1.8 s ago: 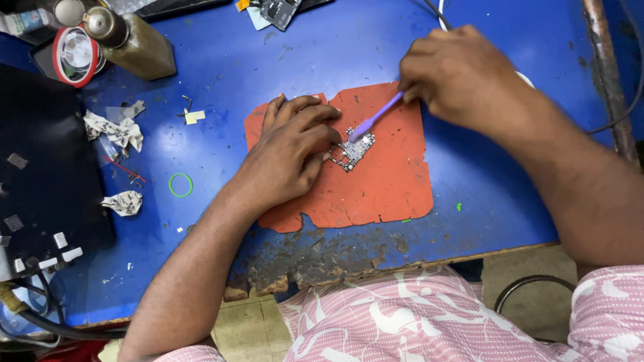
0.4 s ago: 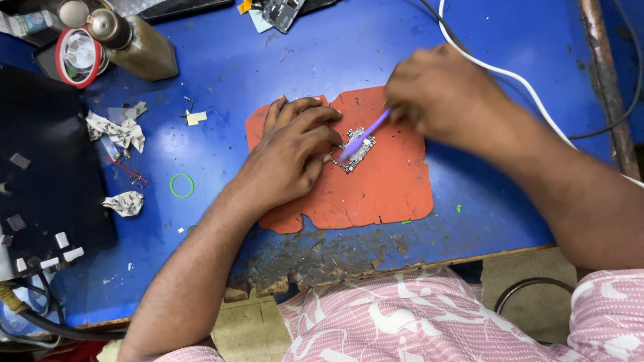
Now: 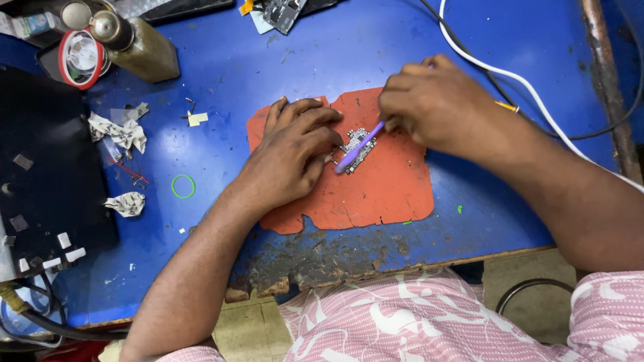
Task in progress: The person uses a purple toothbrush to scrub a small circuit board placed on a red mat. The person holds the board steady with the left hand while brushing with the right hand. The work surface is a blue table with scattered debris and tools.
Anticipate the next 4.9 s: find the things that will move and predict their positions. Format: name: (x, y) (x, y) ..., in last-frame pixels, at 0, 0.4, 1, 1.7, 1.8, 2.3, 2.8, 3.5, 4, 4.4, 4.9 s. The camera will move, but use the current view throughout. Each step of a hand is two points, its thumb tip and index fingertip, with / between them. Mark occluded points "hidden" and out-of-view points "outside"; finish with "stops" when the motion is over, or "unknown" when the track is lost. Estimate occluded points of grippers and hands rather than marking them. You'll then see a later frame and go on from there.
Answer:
purple toothbrush: (364, 142) (376, 129) (373, 134) (380, 117) (375, 121) (370, 135) (371, 125) (365, 138) (381, 119) (373, 124) (372, 131)
right hand: (410, 116)/(401, 113) (403, 110)/(399, 106) (407, 112)/(400, 110) (404, 104)/(407, 99) (409, 104)/(407, 99) (406, 114)/(400, 112) (406, 104)/(405, 101) (413, 107)/(405, 107) (405, 104)/(406, 100) (405, 106)/(401, 103) (404, 110)/(399, 109)

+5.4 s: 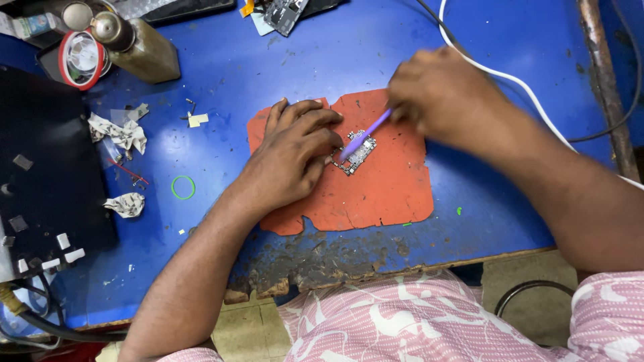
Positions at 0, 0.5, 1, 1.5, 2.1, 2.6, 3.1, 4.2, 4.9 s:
purple toothbrush: (369, 131) (377, 126) (366, 139) (381, 120) (376, 127) (370, 133) (383, 116) (369, 134) (381, 117)
right hand: (408, 110)/(403, 110) (407, 110)/(402, 106) (415, 117)/(405, 115) (402, 105)/(404, 101) (405, 112)/(403, 108) (415, 111)/(405, 110) (406, 101)/(407, 96) (414, 106)/(411, 107) (409, 103)/(411, 98)

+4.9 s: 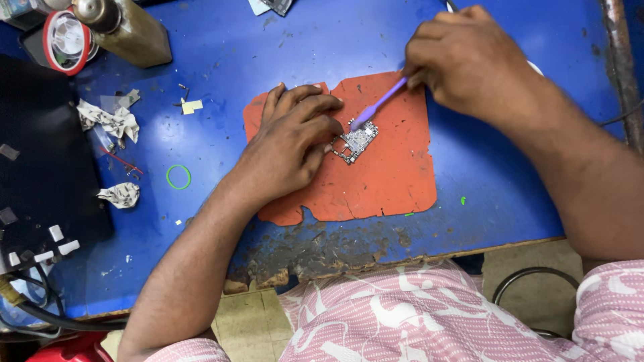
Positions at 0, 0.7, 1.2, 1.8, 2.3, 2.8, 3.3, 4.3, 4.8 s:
purple toothbrush: (381, 102) (384, 107) (370, 131) (368, 137) (389, 113) (363, 131) (387, 104) (381, 110) (362, 131)
right hand: (412, 86)/(413, 81) (407, 91)/(409, 85) (420, 106)/(410, 99) (412, 103)/(404, 102) (412, 96)/(412, 91) (414, 101)/(407, 99) (412, 88)/(415, 85) (412, 92)/(411, 90) (407, 97)/(400, 99)

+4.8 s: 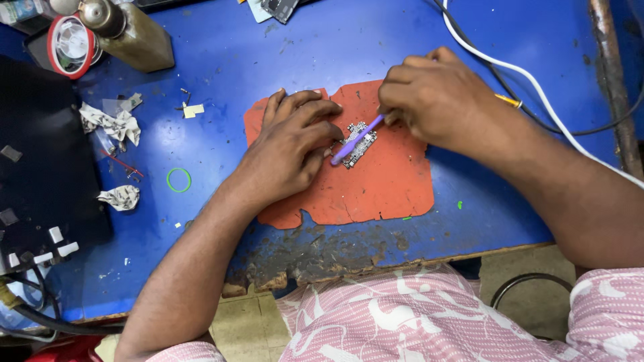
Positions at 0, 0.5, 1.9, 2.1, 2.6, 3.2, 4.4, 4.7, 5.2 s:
purple toothbrush: (361, 136) (381, 110) (372, 118) (375, 121) (367, 129) (371, 123) (371, 127) (368, 130) (376, 117)
right hand: (406, 104)/(398, 105) (411, 93)/(414, 91) (407, 100)/(403, 96) (408, 104)/(404, 101) (418, 109)/(406, 103) (410, 97)/(406, 95) (404, 108)/(400, 103) (418, 108)/(405, 104) (408, 99)/(404, 95)

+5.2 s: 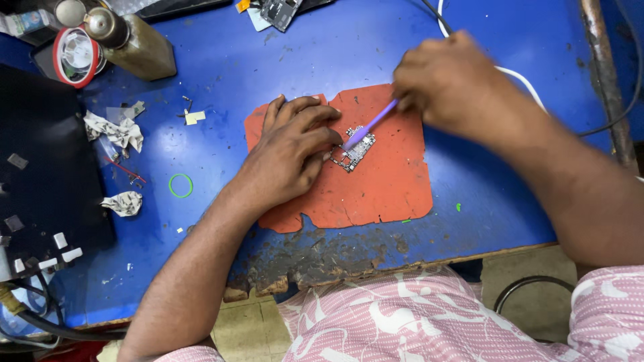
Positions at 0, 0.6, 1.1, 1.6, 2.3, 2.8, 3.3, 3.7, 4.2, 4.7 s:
purple toothbrush: (373, 122) (380, 114) (361, 140) (377, 118) (371, 123) (367, 134) (371, 122) (363, 138) (377, 118) (362, 138)

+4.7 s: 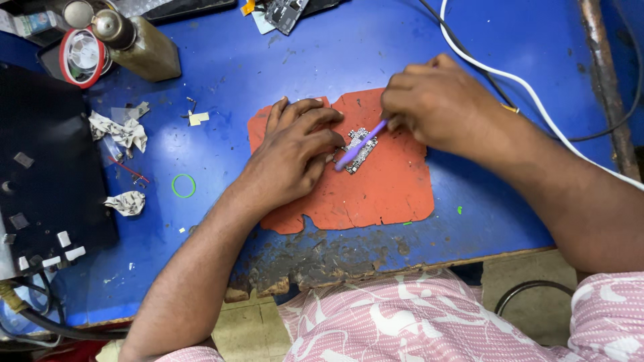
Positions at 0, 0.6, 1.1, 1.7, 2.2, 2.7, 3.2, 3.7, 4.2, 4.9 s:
purple toothbrush: (364, 141) (378, 122) (373, 132) (365, 141) (380, 118) (362, 144) (382, 116) (365, 139) (384, 116) (380, 120)
right hand: (411, 111)/(402, 109) (407, 107)/(405, 104) (404, 113)/(398, 109) (408, 114)/(401, 114) (407, 103)/(407, 98) (407, 114)/(399, 112) (410, 100)/(410, 99) (411, 110)/(403, 108) (411, 101)/(410, 98) (408, 102)/(410, 97)

